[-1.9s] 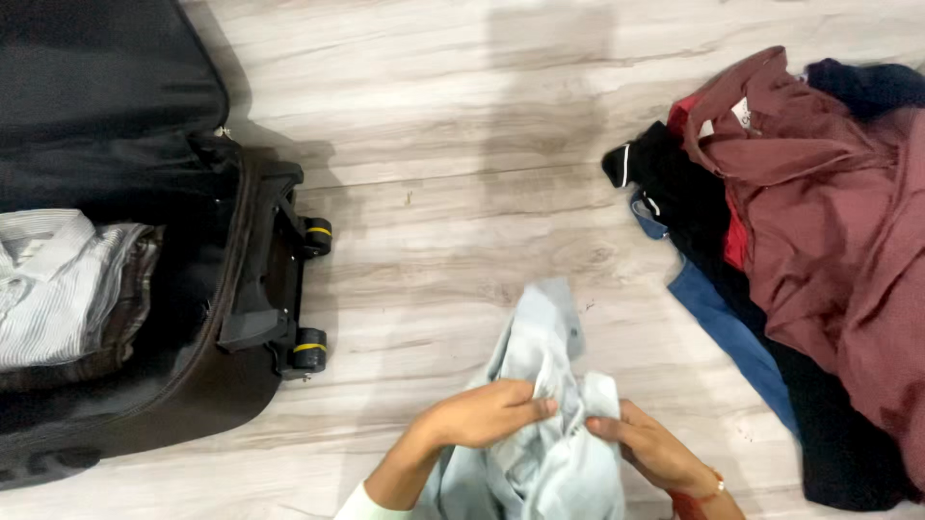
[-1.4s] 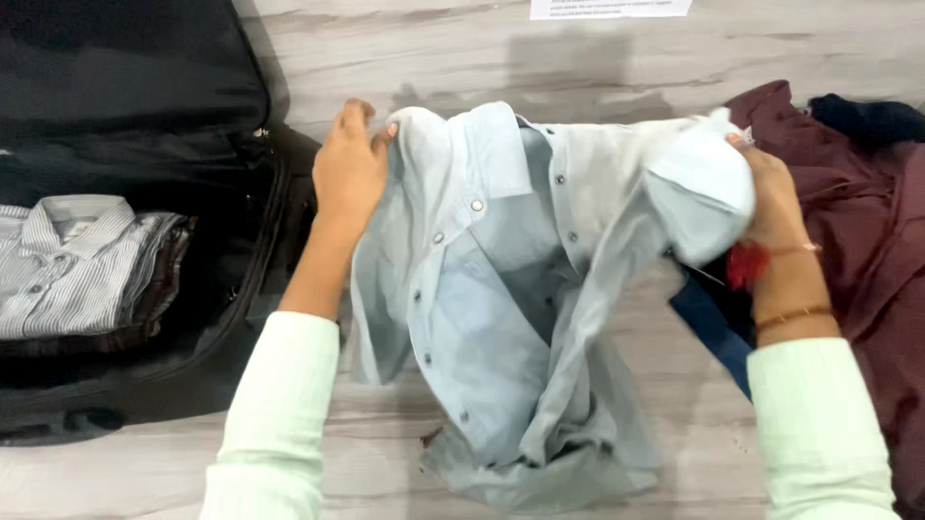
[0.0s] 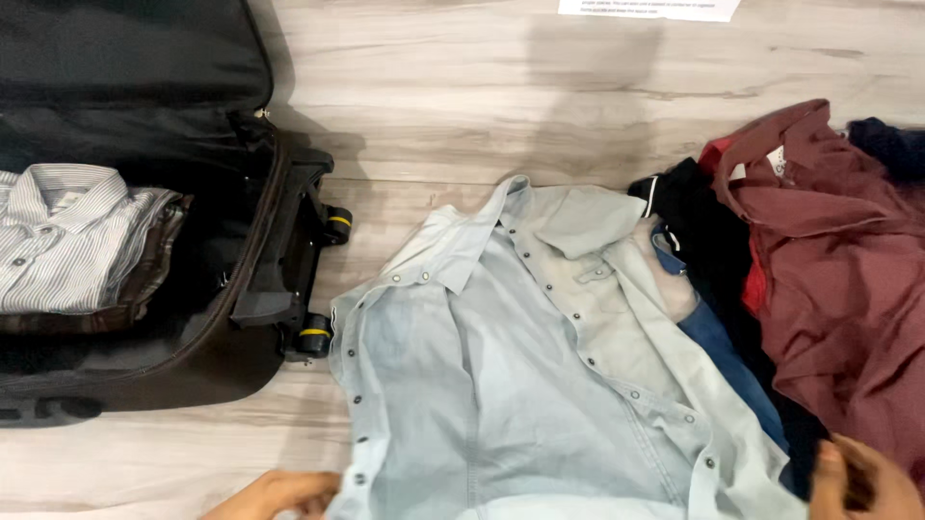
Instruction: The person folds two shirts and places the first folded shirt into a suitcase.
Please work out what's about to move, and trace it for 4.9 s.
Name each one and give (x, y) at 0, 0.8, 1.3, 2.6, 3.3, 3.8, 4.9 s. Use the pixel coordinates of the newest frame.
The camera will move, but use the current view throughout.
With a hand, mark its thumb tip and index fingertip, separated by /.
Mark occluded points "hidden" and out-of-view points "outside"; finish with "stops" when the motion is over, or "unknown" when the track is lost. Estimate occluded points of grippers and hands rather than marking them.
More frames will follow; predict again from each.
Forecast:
light blue denim shirt: (528, 376) (490, 400) (495, 402) (491, 380) (498, 379) (522, 334) (505, 355)
left hand: (333, 498)/(351, 470) (394, 447)/(386, 415) (414, 290)/(410, 287) (448, 302)/(446, 295) (365, 250)/(374, 240) (325, 118)/(308, 131) (486, 285)/(489, 277)

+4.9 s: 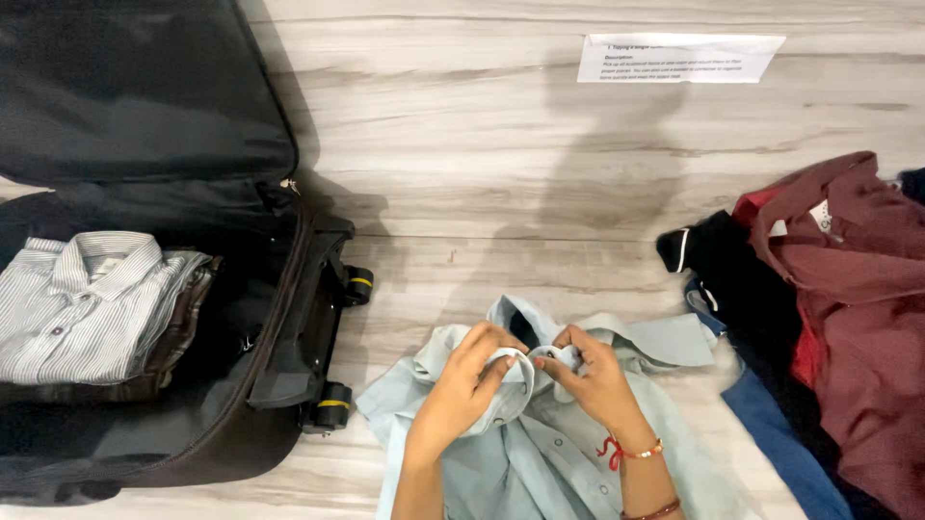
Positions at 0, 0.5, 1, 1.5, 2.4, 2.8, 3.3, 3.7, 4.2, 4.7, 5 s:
left hand: (510, 359)/(512, 350) (525, 372)/(521, 360) (540, 389)/(538, 373) (526, 386)/(526, 375) (508, 381)/(508, 361) (508, 376)/(514, 356) (513, 365)/(514, 350) (511, 361)/(515, 344) (533, 378)/(521, 362) (515, 349)/(508, 339) (505, 342)/(503, 327)
right hand: (542, 363)/(556, 357) (537, 364)/(545, 361) (544, 377)/(550, 355) (547, 385)/(548, 366) (526, 389)/(523, 370) (521, 383)/(523, 367) (530, 367)/(531, 351) (531, 368)/(532, 350) (573, 353)/(580, 348) (528, 386)/(534, 369) (514, 380)/(510, 358)

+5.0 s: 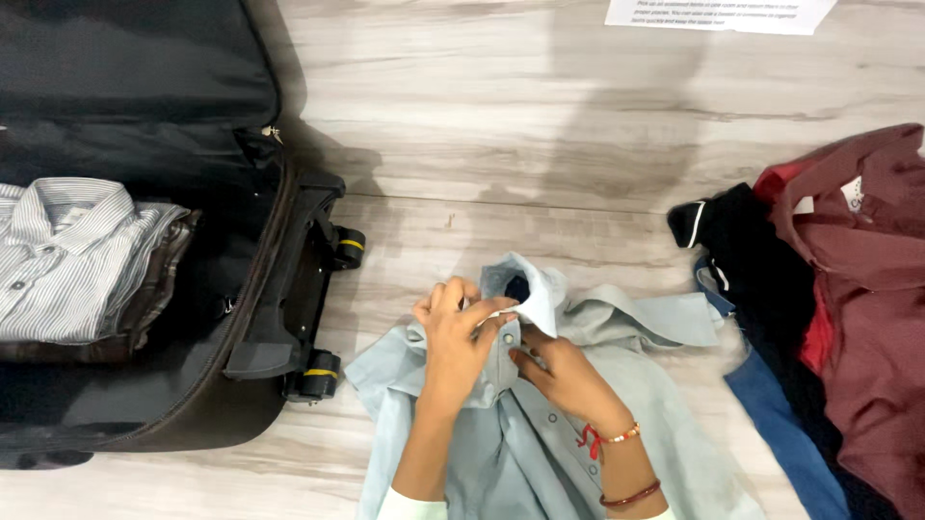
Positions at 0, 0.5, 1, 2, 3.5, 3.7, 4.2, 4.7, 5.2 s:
light blue denim shirt: (532, 407) (522, 403) stops
left hand: (510, 319)/(509, 302) (489, 309)/(481, 289) (482, 327)/(457, 298) (461, 336)/(463, 322) (496, 328)/(498, 311) (493, 323)/(493, 313) (502, 324)/(498, 309) (504, 322)/(491, 296) (495, 309)/(484, 286)
right hand: (517, 358)/(513, 334) (499, 351)/(503, 330) (501, 340)/(506, 331) (491, 345)/(496, 329) (509, 328)/(519, 294) (509, 330)/(519, 294) (517, 327)/(534, 307) (513, 332)/(519, 311) (512, 359)/(522, 353)

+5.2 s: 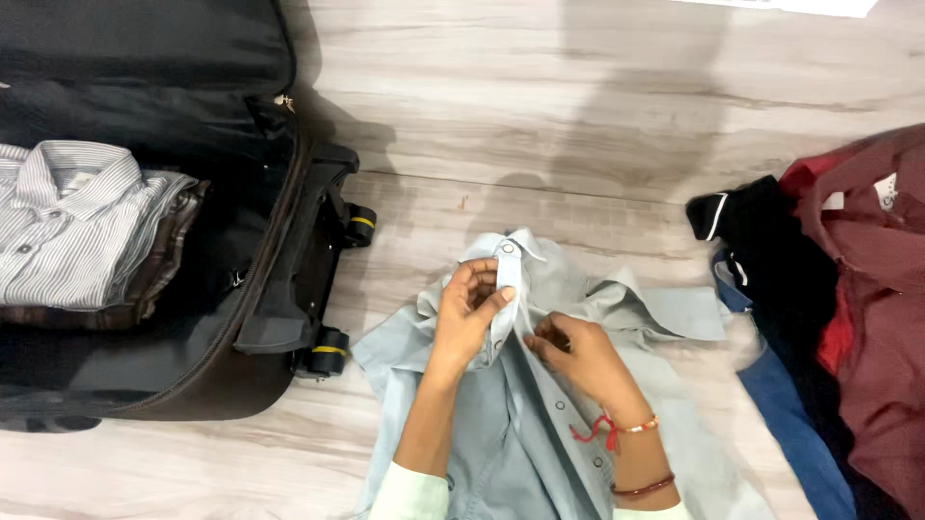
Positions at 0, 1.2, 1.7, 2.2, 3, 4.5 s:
light blue denim shirt: (532, 387) (523, 427) (509, 397) (512, 383) (511, 385) (514, 375)
left hand: (512, 292)/(502, 267) (516, 355)/(501, 331) (488, 203)/(493, 197) (492, 311)/(476, 290) (505, 315)/(507, 297) (501, 310)/(511, 309)
right hand: (527, 343)/(537, 338) (554, 324)/(545, 326) (560, 223)/(549, 231) (514, 311)/(508, 304) (521, 318)/(531, 308) (518, 321)/(519, 320)

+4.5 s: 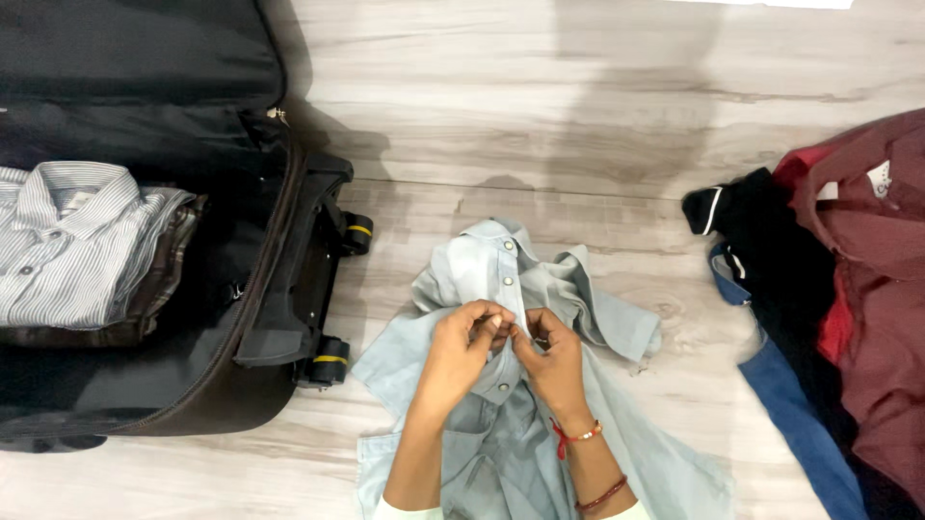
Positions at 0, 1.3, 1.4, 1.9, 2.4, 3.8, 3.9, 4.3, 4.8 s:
left hand: (498, 319)/(507, 317) (522, 353)/(499, 320) (506, 333)/(486, 308) (509, 323)/(504, 318) (510, 321)/(511, 312) (509, 315)/(500, 286) (530, 343)/(498, 285) (504, 306)/(494, 283) (504, 328)/(477, 276)
right hand: (515, 329)/(515, 327) (592, 302)/(579, 306) (597, 305)/(586, 303) (546, 325)/(553, 321) (526, 337)/(535, 324) (536, 334)/(532, 305) (542, 335)/(539, 295) (531, 373)/(532, 336) (563, 320)/(551, 318)

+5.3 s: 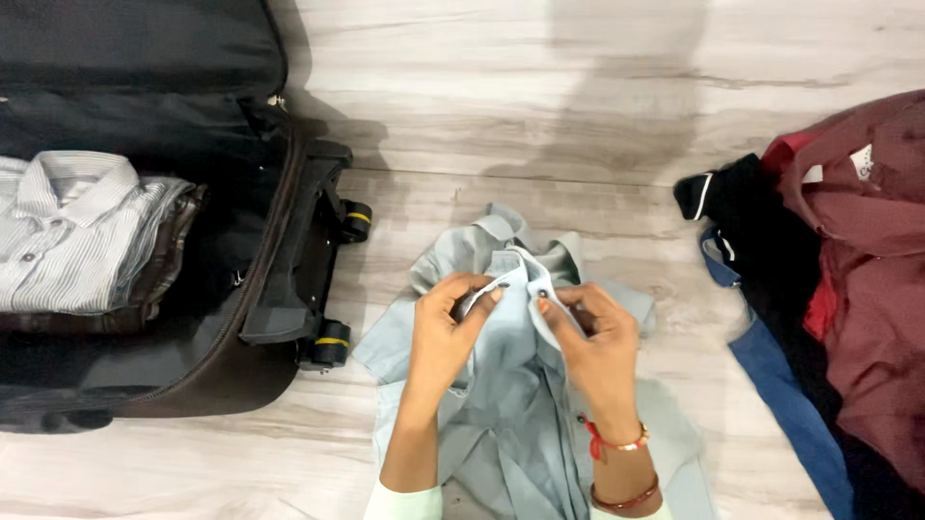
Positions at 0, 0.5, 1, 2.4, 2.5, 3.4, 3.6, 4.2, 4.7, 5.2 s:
left hand: (494, 294)/(492, 286) (511, 312)/(508, 291) (521, 318)/(523, 289) (413, 283)/(414, 274) (460, 302)/(457, 293) (489, 337)/(483, 324) (483, 333)/(477, 322) (507, 334)/(511, 317) (513, 329)/(519, 308) (477, 293)/(486, 274)
right hand: (546, 298)/(548, 298) (527, 319)/(529, 300) (535, 311)/(537, 296) (582, 326)/(578, 320) (580, 317)/(575, 319) (504, 337)/(519, 340) (505, 338)/(513, 332) (525, 318)/(531, 312) (530, 320)/(531, 313) (487, 334)/(510, 285)

